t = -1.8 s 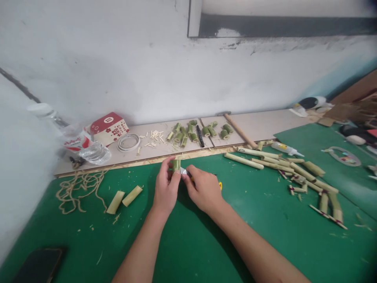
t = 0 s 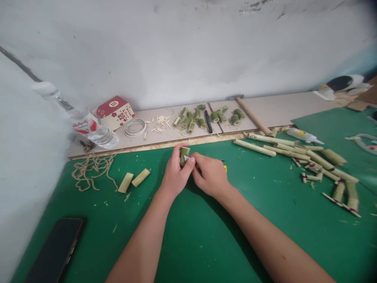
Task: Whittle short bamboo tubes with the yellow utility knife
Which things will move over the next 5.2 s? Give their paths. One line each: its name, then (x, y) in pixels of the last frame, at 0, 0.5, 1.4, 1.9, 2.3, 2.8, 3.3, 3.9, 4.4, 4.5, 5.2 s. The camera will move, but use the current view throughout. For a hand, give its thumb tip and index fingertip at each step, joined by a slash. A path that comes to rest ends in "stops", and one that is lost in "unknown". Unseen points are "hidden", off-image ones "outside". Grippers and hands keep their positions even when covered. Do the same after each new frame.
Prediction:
left hand: (192, 158)/(189, 147) (193, 158)/(192, 150) (197, 156)/(192, 151) (196, 158)/(192, 150) (196, 156)/(192, 151) (199, 156)/(192, 151) (199, 160)/(194, 148) (199, 160)/(193, 148) (200, 161)/(195, 152) (200, 161)/(194, 154) (201, 159)/(193, 155)

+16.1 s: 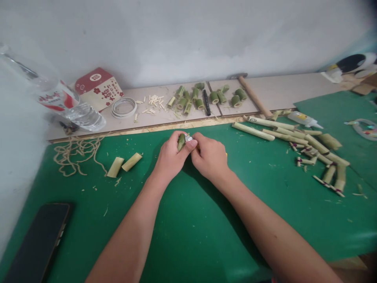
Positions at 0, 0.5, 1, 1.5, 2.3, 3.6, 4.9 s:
short green bamboo tube: (181, 141) (181, 141) (181, 140) (180, 142) (180, 142) (174, 135) (174, 135)
left hand: (197, 139)/(188, 139) (196, 139)/(188, 135) (194, 142)/(188, 135) (195, 141)/(188, 139) (193, 140)/(188, 136) (179, 133)/(177, 127) (184, 131)/(173, 124)
right hand: (191, 143)/(191, 146) (191, 144)/(189, 145) (188, 147)/(187, 150) (187, 146)/(186, 148) (188, 145)/(187, 146) (184, 144)/(188, 148) (182, 145)/(187, 148)

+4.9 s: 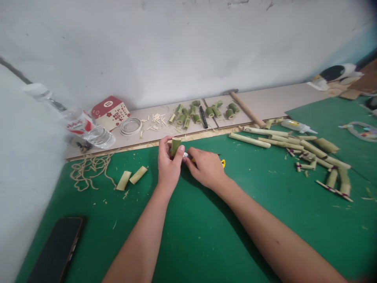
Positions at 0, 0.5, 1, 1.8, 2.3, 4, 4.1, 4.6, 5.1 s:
short green bamboo tube: (176, 148) (174, 147) (173, 147) (165, 144) (166, 144) (182, 146) (182, 146) (182, 148) (181, 149)
yellow utility knife: (191, 158) (190, 157) (190, 157) (189, 157) (188, 157) (193, 155) (193, 155) (195, 153) (201, 149)
right hand: (184, 157)/(189, 159) (183, 157)/(188, 159) (183, 157)/(188, 159) (184, 157)/(187, 158) (184, 157)/(188, 159) (185, 154)/(188, 156) (185, 153)/(188, 157) (187, 152)/(188, 155) (195, 145)/(195, 149)

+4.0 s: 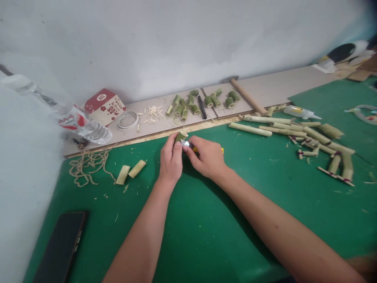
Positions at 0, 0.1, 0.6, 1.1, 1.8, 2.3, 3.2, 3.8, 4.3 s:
yellow utility knife: (192, 147) (192, 147) (194, 145) (200, 141) (193, 146) (195, 144) (201, 140) (201, 144) (202, 143)
left hand: (180, 141)/(183, 136) (178, 141)/(184, 137) (180, 141)/(185, 140) (179, 141)/(183, 144) (178, 141)/(184, 142) (180, 142)/(184, 146) (182, 141)/(183, 139) stops
right hand: (183, 146)/(186, 149) (183, 145)/(187, 149) (185, 143)/(187, 147) (193, 136)/(194, 141) (184, 145)/(188, 149) (186, 143)/(188, 147) (191, 138)/(191, 136) (194, 143)/(189, 138) (195, 143)/(192, 139)

